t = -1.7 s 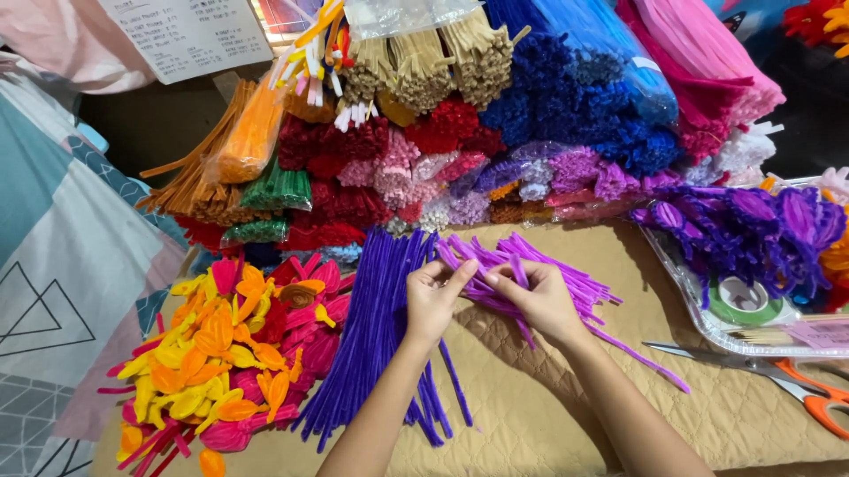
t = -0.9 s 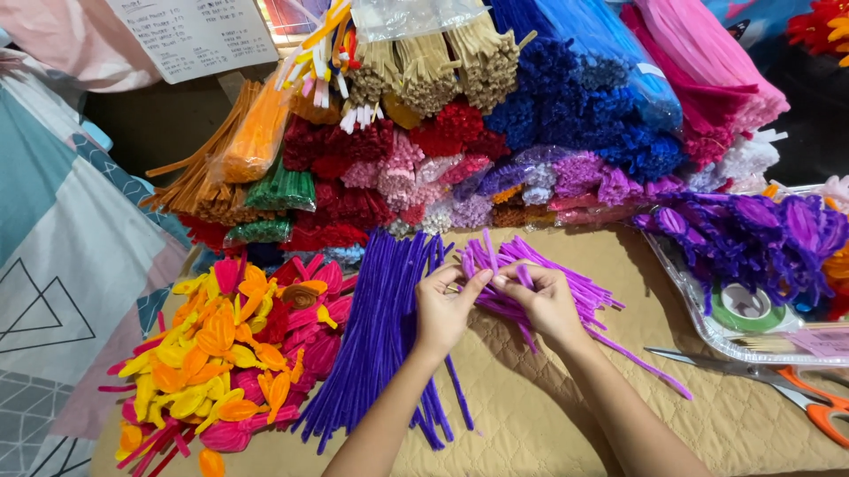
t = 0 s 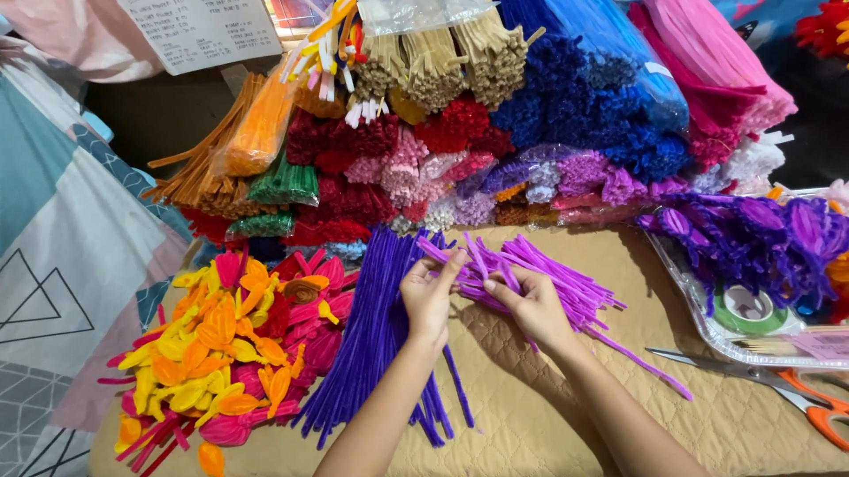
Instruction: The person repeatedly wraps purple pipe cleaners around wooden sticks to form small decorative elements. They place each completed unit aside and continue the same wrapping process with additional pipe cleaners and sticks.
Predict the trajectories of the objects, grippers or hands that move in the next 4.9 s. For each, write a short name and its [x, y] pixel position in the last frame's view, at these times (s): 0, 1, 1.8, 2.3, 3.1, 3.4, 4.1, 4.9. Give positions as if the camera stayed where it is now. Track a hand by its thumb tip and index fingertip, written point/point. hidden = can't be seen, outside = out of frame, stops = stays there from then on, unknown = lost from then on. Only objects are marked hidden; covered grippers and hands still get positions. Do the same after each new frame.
small bunch of short magenta pipe cleaners: [448, 260] [481, 262] [491, 271] [477, 260] [426, 251] [456, 261] [460, 267] [486, 280]
left hand: [467, 252]/[455, 254] [503, 275]/[501, 276] [512, 294]/[511, 294] [495, 272]/[494, 271] [443, 251]/[442, 251] [480, 264]/[477, 267] [480, 267]/[478, 266] [499, 318]/[498, 271]
right hand: [481, 293]/[480, 295] [495, 284]/[494, 286] [510, 269]/[491, 269] [493, 285]/[491, 281] [507, 282]/[507, 282] [497, 283]/[494, 283] [486, 287]/[486, 287] [521, 307]/[513, 296]

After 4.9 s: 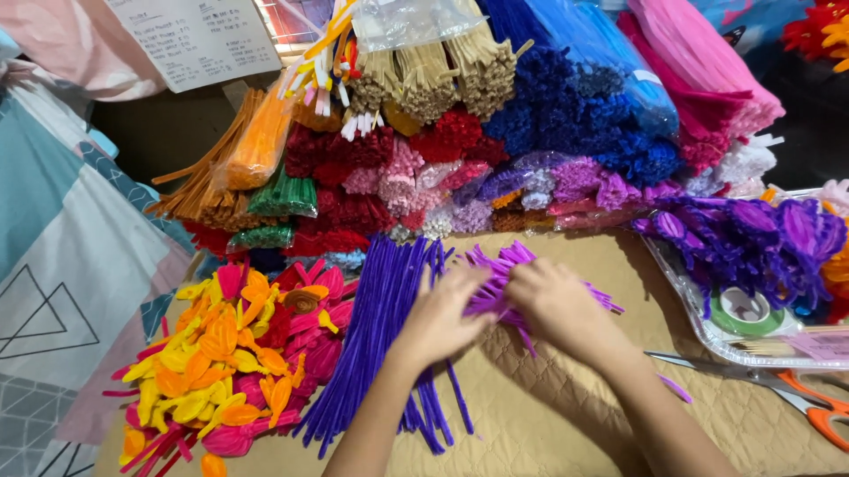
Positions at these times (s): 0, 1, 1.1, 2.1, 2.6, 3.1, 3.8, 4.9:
small bunch of short magenta pipe cleaners: [483, 285] [413, 261] [361, 254] [410, 270] [352, 259] [402, 269] [455, 286] [383, 282]
long dark purple pipe cleaner: hidden hidden hidden [500, 293] [443, 272] [520, 263] [487, 321] [436, 284]
left hand: [497, 322]/[494, 276] [442, 278]/[439, 290] [381, 241]/[402, 227] [429, 265]/[453, 262] [363, 238]/[373, 218] [413, 250]/[428, 238] [477, 273]/[489, 263] [388, 260]/[396, 248]
right hand: [519, 311]/[510, 301] [491, 275]/[486, 258] [461, 288]/[460, 282] [505, 299]/[496, 286] [509, 305]/[502, 301] [580, 235]/[578, 239] [485, 292]/[482, 282] [462, 308]/[465, 300]

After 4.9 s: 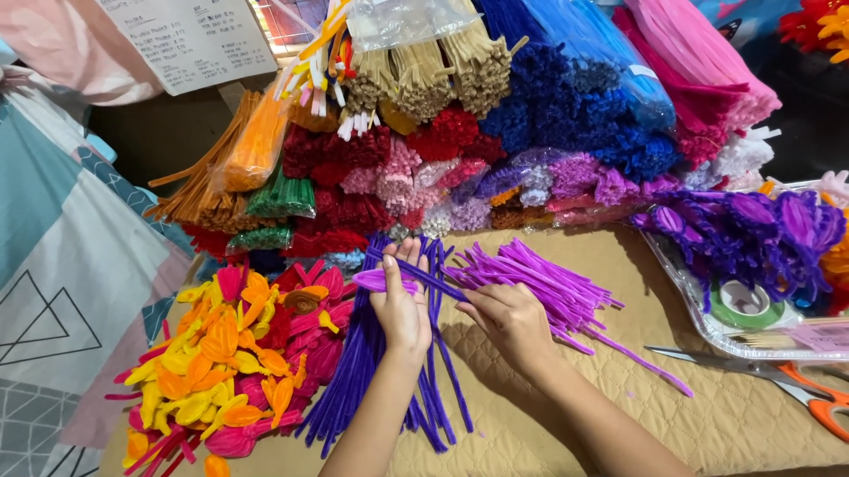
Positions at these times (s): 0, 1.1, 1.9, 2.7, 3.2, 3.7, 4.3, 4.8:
small bunch of short magenta pipe cleaners: [382, 281] [433, 274] [453, 296] [457, 302] [468, 327] [469, 323] [515, 339] [500, 343]
long dark purple pipe cleaner: [435, 282] [466, 288] [520, 383] [517, 376] [506, 376] [497, 386] [498, 319] [486, 336]
left hand: [387, 260]/[395, 248] [454, 264]/[468, 257] [478, 306]/[496, 302] [482, 306]/[502, 303] [487, 348]/[495, 355] [486, 331]/[485, 348] [495, 342]/[487, 362] [482, 342]/[481, 349]
right hand: [461, 306]/[464, 297] [490, 304]/[492, 293] [491, 354]/[494, 366] [488, 349]/[490, 364] [484, 327]/[482, 304] [481, 322]/[480, 317] [544, 258]/[542, 256] [490, 346]/[484, 319]

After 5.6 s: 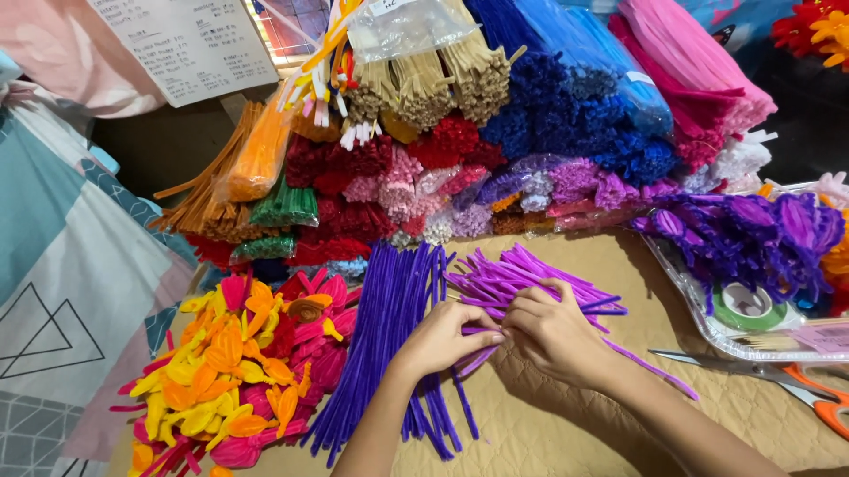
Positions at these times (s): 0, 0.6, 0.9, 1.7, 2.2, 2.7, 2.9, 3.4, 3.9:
small bunch of short magenta pipe cleaners: [480, 355] [481, 337] [484, 338] [499, 363] [502, 342] [441, 289] [419, 270] [428, 273] [453, 278]
long dark purple pipe cleaner: [497, 326] [531, 285] [542, 291] [530, 330] [548, 324] [491, 281] [401, 245] [408, 244] [434, 253]
pile of short magenta pipe cleaners: [533, 284] [533, 284] [533, 284] [533, 284] [533, 284] [533, 284] [533, 284] [542, 273] [550, 260]
left hand: [498, 338]/[500, 333] [496, 312]/[495, 313] [497, 306]/[497, 313] [519, 344]/[516, 342] [517, 324]/[516, 318] [497, 298]/[496, 300] [406, 256]/[406, 257] [408, 256]/[413, 257] [441, 262]/[435, 250]
right hand: [515, 329]/[511, 334] [523, 308]/[512, 298] [534, 297]/[533, 308] [528, 339]/[525, 340] [531, 329]/[519, 311] [542, 279]/[533, 266] [564, 244]/[559, 224] [535, 278]/[531, 245] [510, 313]/[518, 302]

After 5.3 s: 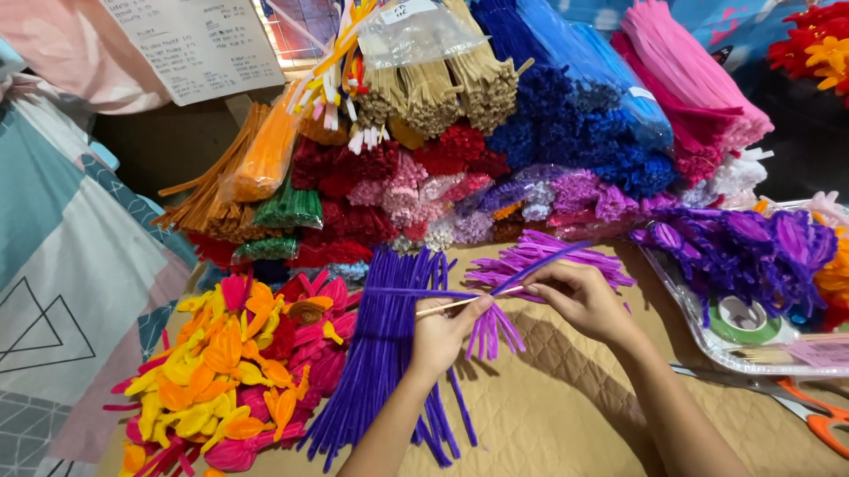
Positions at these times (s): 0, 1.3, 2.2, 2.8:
small bunch of short magenta pipe cleaners: [492, 329] [435, 295] [471, 334] [455, 306]
long dark purple pipe cleaner: [486, 294] [429, 262] [470, 299] [444, 271]
thin wooden stick: [471, 299] [429, 264] [476, 304] [431, 277]
left hand: [487, 300]/[483, 312] [427, 264]/[429, 267] [475, 306]/[474, 302] [442, 279]/[445, 275]
right hand: [528, 291]/[524, 286] [499, 315]/[497, 312] [492, 263]/[492, 260] [483, 287]/[478, 286]

